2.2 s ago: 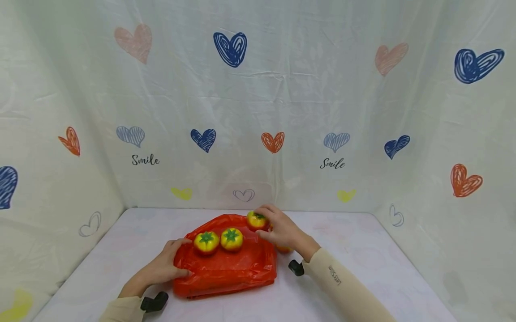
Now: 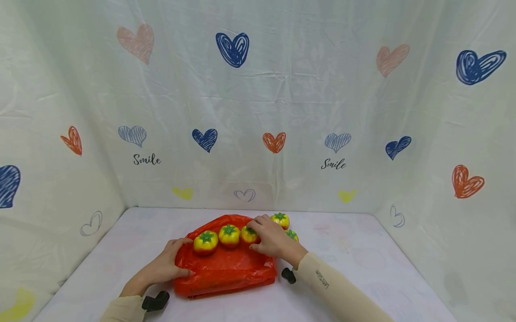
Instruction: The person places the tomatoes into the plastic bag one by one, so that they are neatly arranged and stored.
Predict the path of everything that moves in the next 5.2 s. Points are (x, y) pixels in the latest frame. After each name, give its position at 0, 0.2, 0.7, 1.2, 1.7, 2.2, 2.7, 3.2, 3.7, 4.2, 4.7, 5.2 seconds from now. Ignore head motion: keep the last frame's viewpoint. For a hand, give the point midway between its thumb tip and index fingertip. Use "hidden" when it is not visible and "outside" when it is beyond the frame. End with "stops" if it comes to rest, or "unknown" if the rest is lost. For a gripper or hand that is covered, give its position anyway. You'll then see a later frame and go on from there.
right hand: (244, 240) (245, 240) (246, 242) (245, 243) (246, 242) (246, 240) (253, 238) (267, 237) (277, 235) (280, 236) (281, 240) (281, 242)

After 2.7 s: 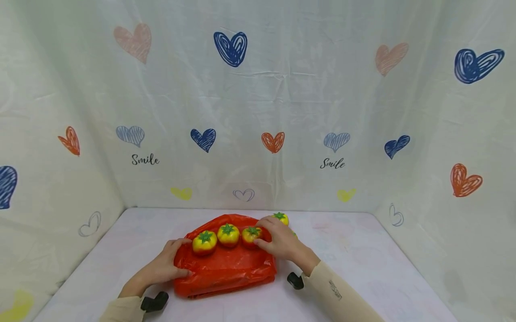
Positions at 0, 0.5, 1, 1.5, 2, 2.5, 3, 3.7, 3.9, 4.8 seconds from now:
right hand: (252, 238) (266, 237) (276, 235) (279, 236) (280, 240) (280, 242) (280, 243) (280, 243) (280, 243) (284, 236)

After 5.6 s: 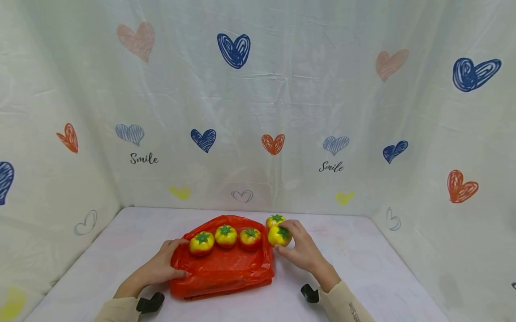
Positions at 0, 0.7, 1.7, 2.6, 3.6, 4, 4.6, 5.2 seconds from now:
yellow-red tomato: (280, 236) (270, 240) (247, 243) (226, 250) (217, 257) stops
right hand: (274, 239) (264, 243) (240, 247) (219, 253) (209, 260) stops

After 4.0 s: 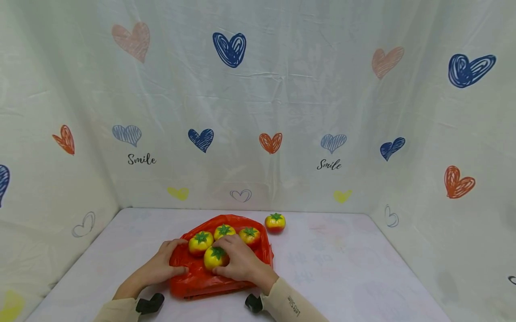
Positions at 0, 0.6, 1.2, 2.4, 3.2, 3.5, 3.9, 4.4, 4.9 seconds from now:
right hand: (207, 263) (206, 265) (207, 263) (224, 248) (249, 235) (257, 229) (266, 223) stops

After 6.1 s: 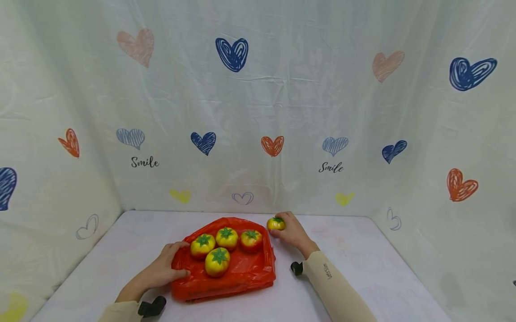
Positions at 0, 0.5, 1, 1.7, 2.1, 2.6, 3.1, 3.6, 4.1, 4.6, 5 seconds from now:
yellow-red tomato: (276, 225) (276, 226) (277, 225) (276, 221) (272, 222) (263, 228) (252, 238) (246, 246) (243, 251) (241, 256) (240, 257)
right hand: (271, 226) (271, 226) (271, 226) (271, 223) (266, 223) (257, 230) (244, 243) (239, 250) (235, 256) (233, 259) (233, 260)

